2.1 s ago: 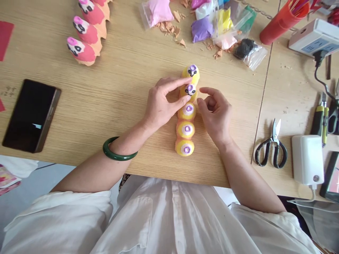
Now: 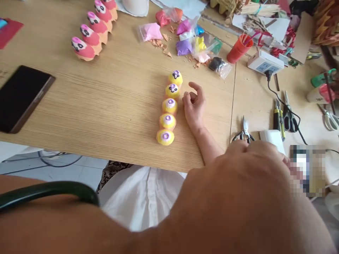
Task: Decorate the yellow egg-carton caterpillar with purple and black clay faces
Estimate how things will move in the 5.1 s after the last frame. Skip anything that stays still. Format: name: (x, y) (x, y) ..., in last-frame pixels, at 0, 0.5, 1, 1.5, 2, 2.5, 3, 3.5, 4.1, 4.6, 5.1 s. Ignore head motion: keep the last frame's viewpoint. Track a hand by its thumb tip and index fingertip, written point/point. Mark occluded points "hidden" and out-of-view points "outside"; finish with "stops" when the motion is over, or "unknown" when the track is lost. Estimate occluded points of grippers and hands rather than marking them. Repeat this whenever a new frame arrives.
small piece of black clay: hidden hidden hidden (188, 96) (199, 94) (201, 91) (197, 86) (177, 91) stops
right hand: (185, 89)/(187, 84) (184, 89)/(187, 84) (187, 89)/(186, 85) (186, 97)/(186, 91) (200, 88)/(201, 83) (199, 88)/(199, 85) (196, 87)/(198, 79) (178, 99)/(177, 71) (179, 96)/(176, 90) (177, 96)/(174, 93) (177, 95)/(174, 95)

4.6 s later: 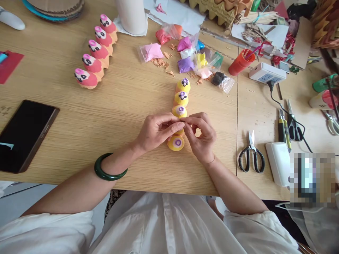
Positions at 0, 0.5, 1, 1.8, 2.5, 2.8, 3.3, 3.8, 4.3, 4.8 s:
left hand: (186, 122)/(179, 131) (182, 120)/(176, 131) (179, 119)/(182, 119) (181, 123)/(185, 122) (182, 124)/(184, 123) (181, 120)/(180, 121) (182, 121)/(180, 124) (178, 112)/(176, 126) (174, 111)/(177, 106) (184, 126)/(187, 111)
right hand: (182, 124)/(179, 122) (182, 124)/(180, 124) (183, 123)/(181, 124) (183, 121)/(182, 129) (182, 120)/(182, 129) (185, 118)/(185, 124) (182, 124)/(181, 118) (190, 117)/(187, 131) (186, 116)/(184, 127) (186, 117)/(183, 128)

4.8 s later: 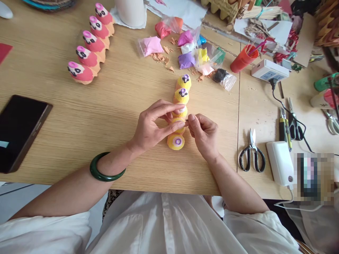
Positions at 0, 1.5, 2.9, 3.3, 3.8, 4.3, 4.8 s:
small piece of black clay: (186, 121) (183, 119) (181, 117) (182, 116) (181, 115) (182, 117) (181, 118)
left hand: (185, 124)/(188, 108) (183, 119)/(187, 112) (180, 117)/(181, 118) (181, 114)/(184, 111) (179, 113)/(180, 116) (181, 117)/(182, 120) (180, 117)/(181, 120)
right hand: (188, 115)/(183, 126) (184, 116)/(183, 123) (181, 117)/(180, 120) (183, 116)/(184, 120) (185, 115)/(184, 117) (184, 117)/(184, 119) (184, 120)/(180, 120)

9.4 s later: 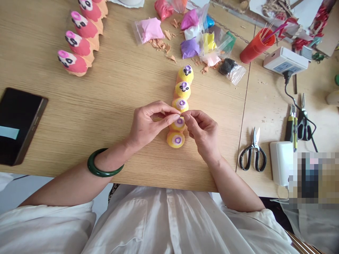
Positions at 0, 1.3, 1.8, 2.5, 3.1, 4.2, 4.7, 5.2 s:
small piece of black clay: (182, 114) (181, 118) (181, 119) (182, 119) (199, 107) (195, 121) (196, 117) (197, 112)
left hand: (181, 116)/(180, 117) (183, 123)/(190, 112) (183, 123)/(185, 115) (182, 119)/(182, 119) (180, 113)/(180, 111) (179, 112)/(178, 112) (178, 112)/(178, 112) (179, 109)/(177, 110)
right hand: (182, 113)/(183, 119) (182, 115)/(181, 123) (180, 116)/(180, 124) (182, 115)/(183, 124) (201, 100)/(193, 111) (195, 123)/(191, 113) (199, 107)/(195, 110) (197, 111)/(202, 100)

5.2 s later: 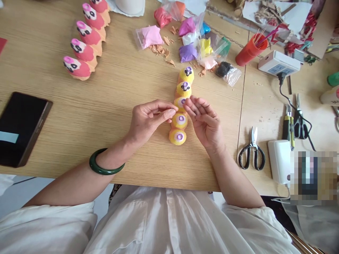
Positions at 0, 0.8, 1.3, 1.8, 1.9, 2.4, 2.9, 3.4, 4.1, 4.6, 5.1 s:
small piece of black clay: (196, 113) (203, 104) (184, 118) (184, 118) (183, 119) (183, 120) (183, 118) (182, 118) (182, 119) (181, 117) (182, 112)
left hand: (178, 110)/(177, 111) (181, 113)/(179, 109) (183, 120)/(184, 113) (183, 121)/(186, 116) (182, 121)/(183, 119) (182, 124)/(186, 115) (182, 120)/(184, 117) (182, 120)/(184, 117) (184, 123)/(185, 117) (183, 119)/(185, 115) (181, 115)/(181, 117)
right hand: (196, 111)/(200, 101) (203, 102)/(201, 100) (186, 115)/(182, 120) (183, 116)/(185, 126) (183, 115)/(187, 130) (183, 119)/(184, 127) (182, 117)/(184, 126) (182, 117)/(184, 126) (182, 117)/(185, 127) (184, 114)/(186, 124) (185, 113)/(186, 112)

